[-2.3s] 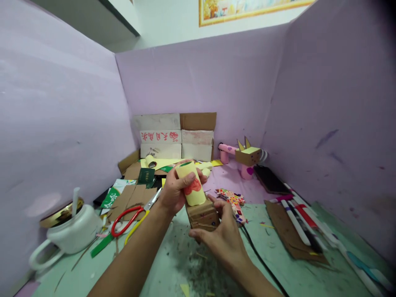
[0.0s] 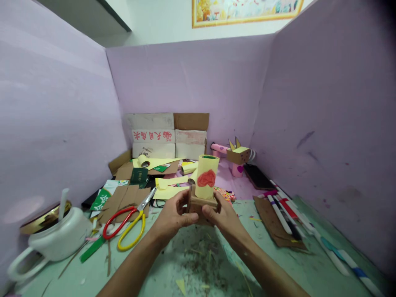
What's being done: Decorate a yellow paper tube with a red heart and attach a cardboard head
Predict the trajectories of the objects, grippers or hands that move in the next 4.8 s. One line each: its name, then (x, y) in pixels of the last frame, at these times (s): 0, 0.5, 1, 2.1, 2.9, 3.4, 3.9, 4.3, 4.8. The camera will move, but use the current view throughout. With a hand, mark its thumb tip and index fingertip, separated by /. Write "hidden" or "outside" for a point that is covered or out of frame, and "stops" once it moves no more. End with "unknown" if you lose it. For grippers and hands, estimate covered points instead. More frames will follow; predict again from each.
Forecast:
cardboard bunny head on yellow tube with red heart: (204, 194) (207, 203) (207, 202) (209, 209) (191, 189) (188, 188) (184, 187) (178, 186) (184, 187)
colorful patterned hot glue gun: (226, 196) (226, 196) (226, 196) (226, 196) (222, 194) (224, 196) (225, 187) (237, 179) (217, 203)
left hand: (204, 218)/(201, 191) (203, 228)/(204, 199) (205, 226)/(204, 198) (205, 232)/(205, 204) (190, 208)/(178, 186) (188, 207)/(173, 189) (185, 206)/(169, 189) (180, 203)/(164, 189) (184, 205)/(168, 192)
right hand: (201, 204)/(203, 189) (199, 205)/(202, 195) (221, 186)/(212, 169) (201, 179)/(201, 173) (223, 202)/(230, 206) (225, 205)/(231, 212) (225, 199)/(231, 202) (227, 195)/(231, 200) (212, 216)/(204, 197)

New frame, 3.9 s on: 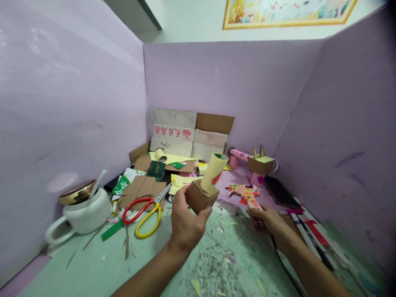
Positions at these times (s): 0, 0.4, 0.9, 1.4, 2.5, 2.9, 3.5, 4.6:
cardboard bunny head on yellow tube with red heart: (207, 187) (200, 185) (207, 187) (207, 186) (210, 190) (213, 193) (213, 192) (205, 196)
colorful patterned hot glue gun: (246, 195) (267, 189) (242, 210) (237, 211) (252, 205) (249, 208) (251, 206) (258, 204)
left hand: (207, 206)/(190, 187) (200, 202)/(186, 185) (204, 205)/(190, 189) (205, 208)/(191, 190) (209, 206)/(198, 188) (212, 209)/(199, 188) (212, 208)/(204, 187) (196, 201)/(200, 193)
right hand: (246, 208)/(251, 211) (256, 203)/(257, 209) (236, 223)/(227, 201) (235, 223)/(226, 198) (248, 221)/(244, 216) (250, 229)/(248, 225) (253, 226)/(253, 223) (272, 213)/(251, 222)

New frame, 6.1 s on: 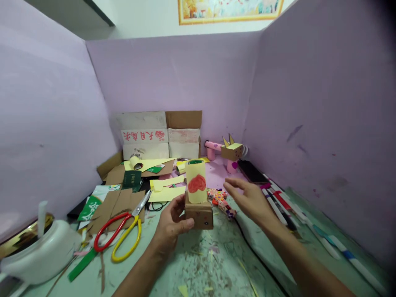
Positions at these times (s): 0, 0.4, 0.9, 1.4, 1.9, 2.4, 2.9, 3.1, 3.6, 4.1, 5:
cardboard bunny head on yellow tube with red heart: (198, 198) (193, 196) (197, 199) (198, 199) (197, 199) (183, 187) (191, 190) (190, 195) (184, 202) (190, 190) (217, 187)
left hand: (194, 221)/(191, 195) (192, 215)/(186, 197) (198, 221)/(191, 195) (198, 221)/(189, 195) (198, 221)/(187, 195) (183, 207)/(176, 187) (186, 216)/(183, 189) (156, 179)/(161, 167) (181, 169)/(182, 176) (165, 160)/(168, 166) (218, 222)/(205, 206)
right hand: (223, 184)/(222, 184) (186, 168)/(185, 152) (189, 175)/(190, 158) (190, 177)/(192, 163) (190, 179)/(193, 164) (200, 187)/(208, 153) (190, 216)/(189, 187) (189, 221)/(188, 191) (187, 229)/(184, 196) (201, 203)/(205, 167) (232, 171)/(224, 165)

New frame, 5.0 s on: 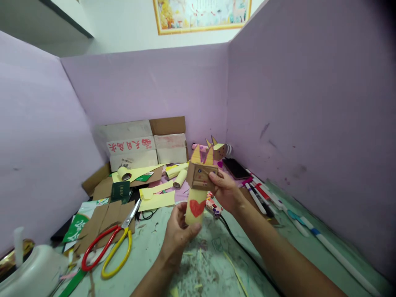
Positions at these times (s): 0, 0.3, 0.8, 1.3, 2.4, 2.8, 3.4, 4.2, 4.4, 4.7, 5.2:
cardboard bunny head on yellow tube with red heart: (199, 189) (191, 197) (191, 201) (190, 201) (200, 197) (185, 209) (165, 201) (172, 211) (172, 210) stops
left hand: (201, 222)/(191, 208) (208, 230)/(198, 224) (206, 229)/(197, 228) (202, 227)/(195, 223) (194, 218)/(200, 207) (183, 213)/(179, 187) (154, 196)/(155, 187) (169, 201)/(166, 187) (171, 201)/(167, 187) (175, 201)/(168, 188) (176, 203)/(169, 187)
right hand: (208, 173)/(203, 168) (195, 186)/(195, 173) (186, 194)/(192, 178) (185, 197)/(189, 178) (199, 184)/(197, 172) (182, 210)/(180, 182) (169, 249)/(171, 225) (171, 253)/(174, 242) (171, 253)/(175, 241) (172, 251)/(177, 240) (174, 251)/(176, 241)

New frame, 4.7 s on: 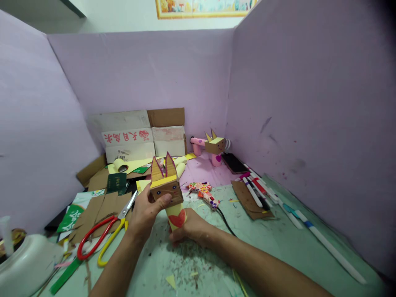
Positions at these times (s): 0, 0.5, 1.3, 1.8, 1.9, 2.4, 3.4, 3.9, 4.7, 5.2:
cardboard bunny head on yellow tube with red heart: (171, 201) (173, 200) (174, 201) (185, 182) (184, 181) (178, 193) (200, 162) (201, 164) (183, 201) (182, 202)
left hand: (173, 193)/(167, 180) (174, 194)/(167, 179) (177, 195)/(168, 180) (178, 205)/(177, 182) (183, 207)/(183, 189) (182, 204)/(179, 197) (180, 205)/(174, 184) (184, 212)/(182, 193) (180, 219)/(189, 208) (173, 218)/(184, 211)
right hand: (170, 242)/(174, 231) (171, 241)/(173, 231) (172, 240)/(174, 233) (172, 224)/(175, 214) (174, 222)/(176, 211) (174, 231)/(173, 214) (191, 205)/(192, 192) (193, 206)/(196, 193) (184, 257)/(182, 235) (192, 272)/(180, 246)

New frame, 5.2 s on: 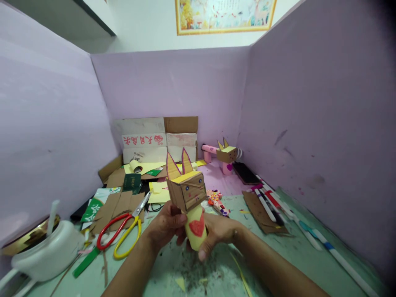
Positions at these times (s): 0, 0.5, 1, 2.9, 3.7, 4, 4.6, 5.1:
cardboard bunny head on yellow tube with red heart: (192, 206) (196, 203) (207, 191) (219, 174) stops
plain yellow paper tube: (190, 175) (190, 175) (190, 175) (190, 175) (190, 175) (189, 178) (222, 190) (197, 226)
left hand: (189, 218)/(197, 214) (202, 214)/(199, 207) (188, 197)/(186, 191) (198, 171)/(197, 161) (146, 212)/(150, 210) (147, 212)/(152, 209) (159, 208)/(163, 210) (194, 244)/(197, 231)
right hand: (205, 273)/(192, 248) (199, 203)/(198, 174) (214, 185)/(211, 176) (225, 218)/(226, 221) (195, 178)/(190, 178) (181, 182)/(181, 180) (210, 186)/(211, 175) (191, 240)/(192, 219)

